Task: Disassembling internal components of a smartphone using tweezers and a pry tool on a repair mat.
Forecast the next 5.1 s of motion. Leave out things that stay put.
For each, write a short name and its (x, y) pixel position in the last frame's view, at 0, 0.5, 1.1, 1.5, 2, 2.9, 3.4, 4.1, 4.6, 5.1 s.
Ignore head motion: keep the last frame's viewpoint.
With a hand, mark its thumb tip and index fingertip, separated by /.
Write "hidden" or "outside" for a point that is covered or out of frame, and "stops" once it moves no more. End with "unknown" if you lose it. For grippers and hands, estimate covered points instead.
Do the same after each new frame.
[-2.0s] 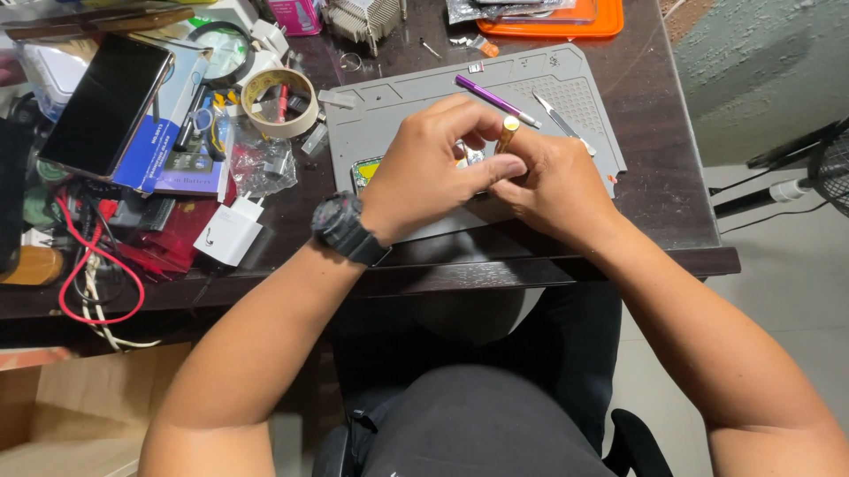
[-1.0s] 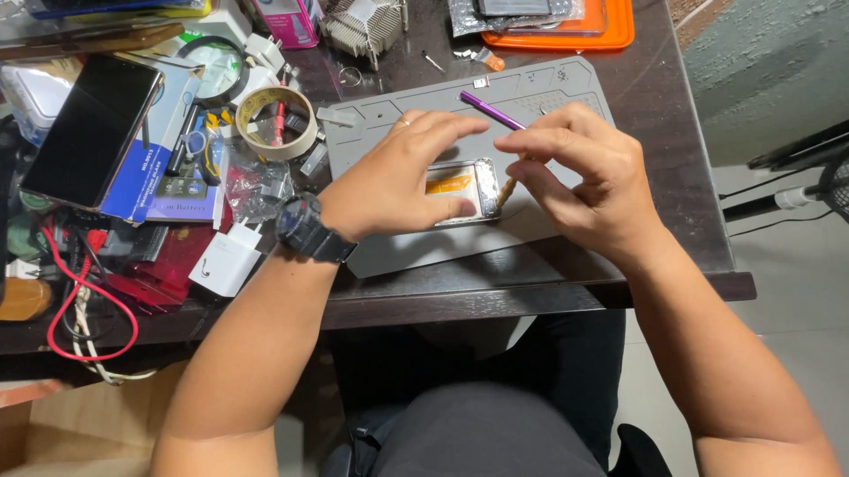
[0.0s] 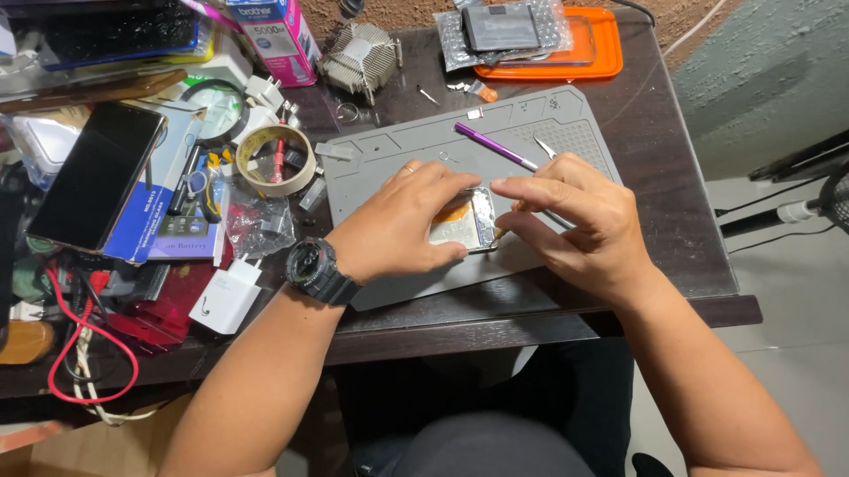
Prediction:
gold precision screwdriver: (512, 215) (505, 211) (567, 165) (564, 154) (556, 159) (634, 64) (574, 71) (549, 71) (559, 64) (549, 70)
right hand: (498, 217)/(496, 187) (501, 217)/(487, 195) (551, 162)/(551, 139) (547, 151)/(556, 146) (538, 159)/(548, 145) (587, 87)/(599, 71) (551, 90)/(555, 75) (533, 92)/(541, 78) (537, 84)/(547, 72) (530, 91)/(542, 76)

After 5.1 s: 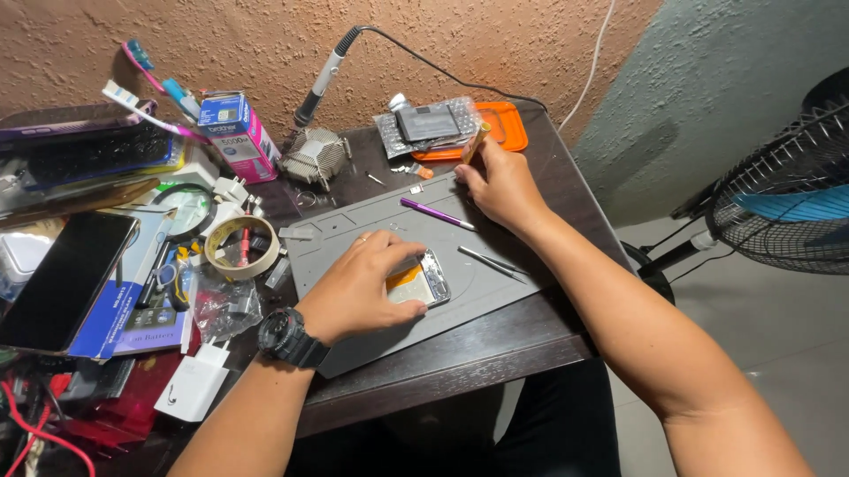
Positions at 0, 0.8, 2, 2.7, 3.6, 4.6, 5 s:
gold precision screwdriver: (471, 150) (470, 148) (463, 213) (456, 251) (452, 242) (464, 253) (444, 240)
opened smartphone: (402, 285) (398, 284) (391, 285) (390, 286) (392, 286) (339, 346) (339, 346)
left hand: (422, 309)/(421, 250) (422, 307)/(421, 250) (425, 306)/(420, 246) (426, 307)/(422, 246) (428, 308)/(422, 247) (463, 254)/(457, 223) (448, 244)/(441, 203)
right hand: (459, 166)/(467, 155) (457, 170)/(465, 156) (443, 244)/(441, 230) (449, 268)/(440, 256) (446, 265)/(436, 250) (444, 263)/(438, 231) (448, 252)/(443, 207)

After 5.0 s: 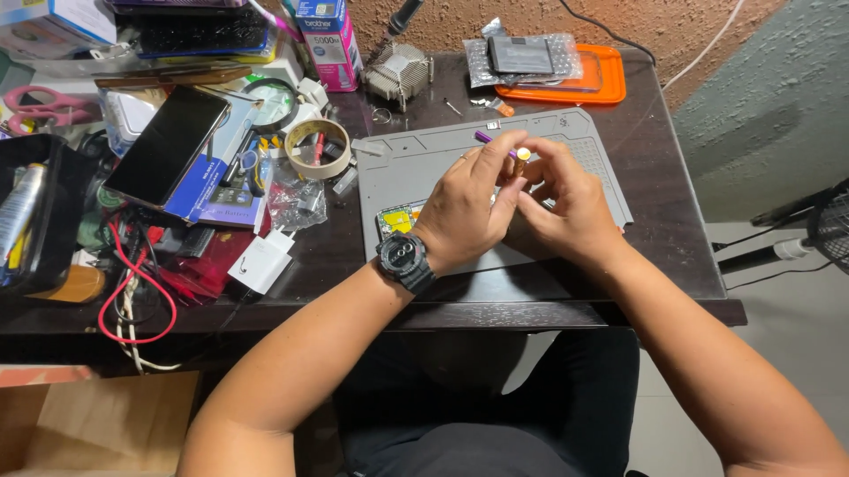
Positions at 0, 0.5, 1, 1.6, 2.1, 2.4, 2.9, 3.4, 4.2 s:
opened smartphone: (411, 221) (411, 221) (471, 209) (475, 203) (473, 201) (470, 202) (467, 208) (452, 211) (466, 214)
left hand: (520, 177)/(525, 131) (516, 172)/(520, 122) (501, 219)/(505, 160) (489, 242)/(492, 191) (487, 240)/(498, 185) (486, 240)/(499, 183) (488, 235)/(486, 197) (491, 226)/(485, 204) (481, 209)/(484, 173)
right hand: (515, 189)/(522, 140) (524, 176)/(540, 118) (511, 179)/(509, 145) (502, 176)/(488, 131) (504, 182)/(495, 143) (503, 183)/(492, 144) (508, 181)/(498, 133) (506, 186)/(499, 173) (541, 186)/(540, 173)

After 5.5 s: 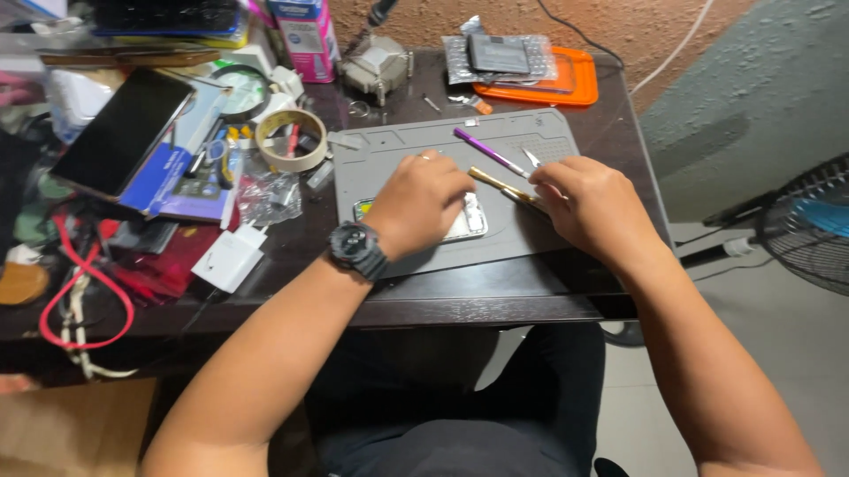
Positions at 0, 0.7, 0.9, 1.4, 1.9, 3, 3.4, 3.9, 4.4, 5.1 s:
gold precision screwdriver: (507, 189) (522, 107) (576, 62) (545, 90) (549, 88) (545, 88) (540, 89) (545, 89) (553, 88) (538, 95)
right hand: (543, 188)/(539, 183) (532, 141)/(525, 129) (548, 77)/(549, 67) (528, 103)/(526, 92) (531, 104)/(529, 94) (529, 102)/(528, 95) (523, 103)/(523, 95) (528, 103)/(526, 95) (532, 106)/(530, 98) (521, 109)/(522, 100)

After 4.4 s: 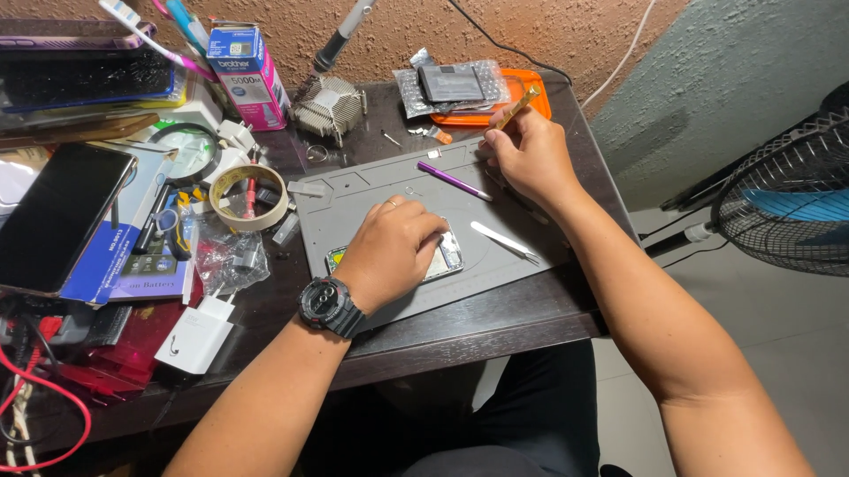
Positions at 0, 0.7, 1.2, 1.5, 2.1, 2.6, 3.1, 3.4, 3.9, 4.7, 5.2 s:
gold precision screwdriver: (511, 114) (496, 121) (506, 117) (502, 121) (501, 122) (495, 125) (502, 124) (499, 128) stops
right hand: (492, 132)/(489, 125) (482, 136)/(482, 127) (492, 137)/(488, 128) (487, 141)/(481, 132) (486, 141)/(481, 132) (483, 143)/(479, 132) (487, 139)/(481, 129) (485, 141)/(478, 133) (491, 142)/(481, 141) stops

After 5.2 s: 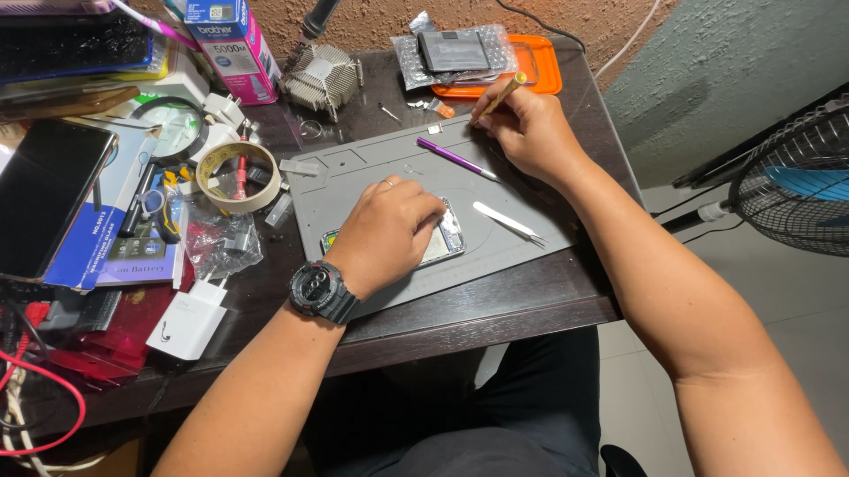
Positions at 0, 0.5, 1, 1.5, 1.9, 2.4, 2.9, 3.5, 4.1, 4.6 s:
gold precision screwdriver: (497, 102) (514, 85) (533, 87) (494, 171) (499, 182) (509, 178) (487, 199) (476, 207) (461, 186) (458, 184)
left hand: (434, 218)/(437, 218) (428, 212)/(436, 207) (416, 201)/(429, 200) (416, 199)/(426, 197) (450, 249)/(439, 189) (447, 260)/(451, 186) (446, 258)/(448, 190) (445, 258)/(448, 192) (473, 200)/(463, 180) (462, 193)/(472, 185)
right hand: (487, 119)/(480, 115) (492, 104)/(493, 93) (505, 108)/(510, 97) (462, 196)/(458, 182) (470, 203)/(468, 191) (475, 201)/(474, 188) (467, 212)/(461, 204) (465, 216)/(455, 209) (449, 209)/(459, 207) (486, 182)/(484, 151)

